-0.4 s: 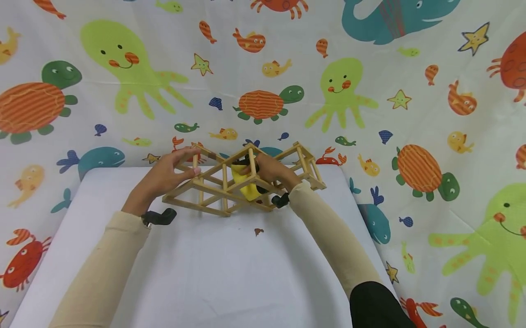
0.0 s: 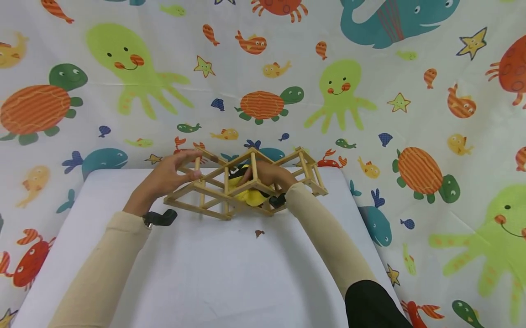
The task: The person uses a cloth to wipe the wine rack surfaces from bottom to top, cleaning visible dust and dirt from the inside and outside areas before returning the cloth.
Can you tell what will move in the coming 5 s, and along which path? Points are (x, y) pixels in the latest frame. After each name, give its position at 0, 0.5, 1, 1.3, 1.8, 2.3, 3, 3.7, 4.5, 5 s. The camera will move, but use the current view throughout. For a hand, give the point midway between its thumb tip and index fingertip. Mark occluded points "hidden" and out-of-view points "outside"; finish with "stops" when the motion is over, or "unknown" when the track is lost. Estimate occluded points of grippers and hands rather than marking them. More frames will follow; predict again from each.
yellow cloth with black trim: (247, 189) (249, 186) (270, 163) (273, 138) (220, 148) (225, 170) (218, 162) (212, 160) (221, 163) (222, 164)
right hand: (237, 183) (240, 182) (263, 160) (266, 136) (209, 146) (215, 167) (209, 164) (205, 161) (215, 165) (215, 166)

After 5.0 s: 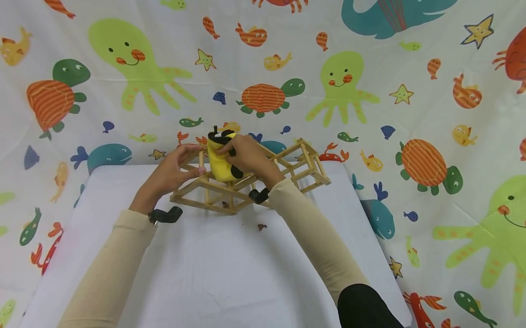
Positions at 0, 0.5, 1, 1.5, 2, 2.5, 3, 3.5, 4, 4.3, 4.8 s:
yellow cloth with black trim: (223, 157) (221, 157) (220, 166) (219, 144) (210, 130) (198, 155) (203, 143) (207, 136) (193, 152) (180, 141) (176, 158)
left hand: (198, 159) (198, 159) (198, 159) (172, 163) (167, 190) (170, 192) stops
right hand: (216, 158) (215, 159) (213, 166) (209, 145) (200, 134) (195, 156) (195, 148) (196, 145) (185, 154) (169, 142) (173, 160)

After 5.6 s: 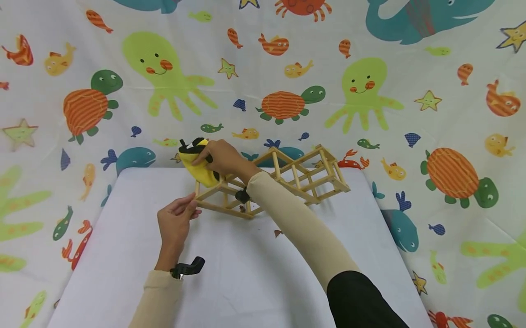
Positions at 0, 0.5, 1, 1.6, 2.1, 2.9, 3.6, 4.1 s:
yellow cloth with black trim: (199, 163) (191, 152) (189, 162) (187, 163) (193, 158) (208, 134) (234, 142) (246, 153)
right hand: (193, 163) (185, 155) (184, 166) (182, 169) (187, 163) (200, 135) (224, 147) (238, 154)

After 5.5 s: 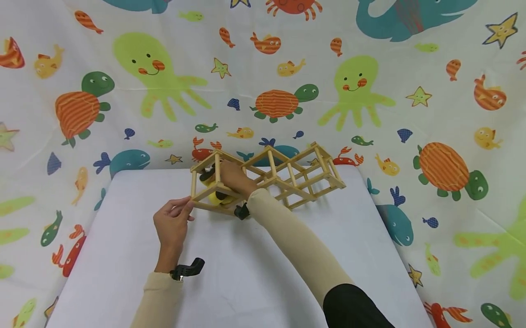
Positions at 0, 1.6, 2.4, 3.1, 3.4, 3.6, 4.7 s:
yellow cloth with black trim: (216, 187) (254, 151) (276, 157) (235, 149) (210, 170) (202, 160) (238, 179)
right hand: (208, 182) (247, 144) (272, 150) (227, 150) (200, 171) (194, 160) (237, 179)

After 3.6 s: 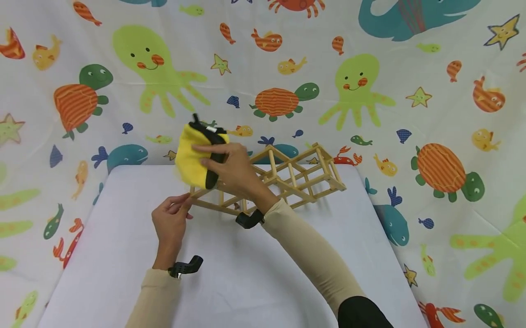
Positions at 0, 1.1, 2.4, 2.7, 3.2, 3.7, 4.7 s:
yellow cloth with black trim: (200, 156) (236, 176) (243, 156) (233, 142) (241, 138) (201, 143) (178, 161)
left hand: (183, 196) (186, 199) (187, 202) (187, 202) (187, 202) (186, 203) (187, 207)
right hand: (192, 155) (235, 175) (235, 157) (227, 142) (231, 137) (190, 141) (170, 165)

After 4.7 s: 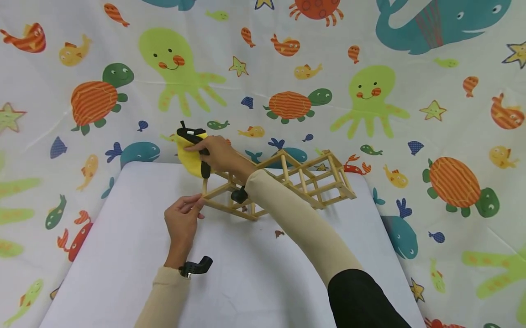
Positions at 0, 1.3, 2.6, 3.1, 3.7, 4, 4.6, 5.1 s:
yellow cloth with black trim: (192, 153) (207, 177) (252, 160) (322, 163) (340, 177) (339, 176) (334, 184) (328, 200)
left hand: (197, 197) (193, 202) (195, 199) (194, 194) (216, 186) (228, 182) (222, 172) (220, 163)
right hand: (185, 156) (207, 179) (250, 158) (318, 163) (339, 177) (338, 172) (332, 179) (325, 196)

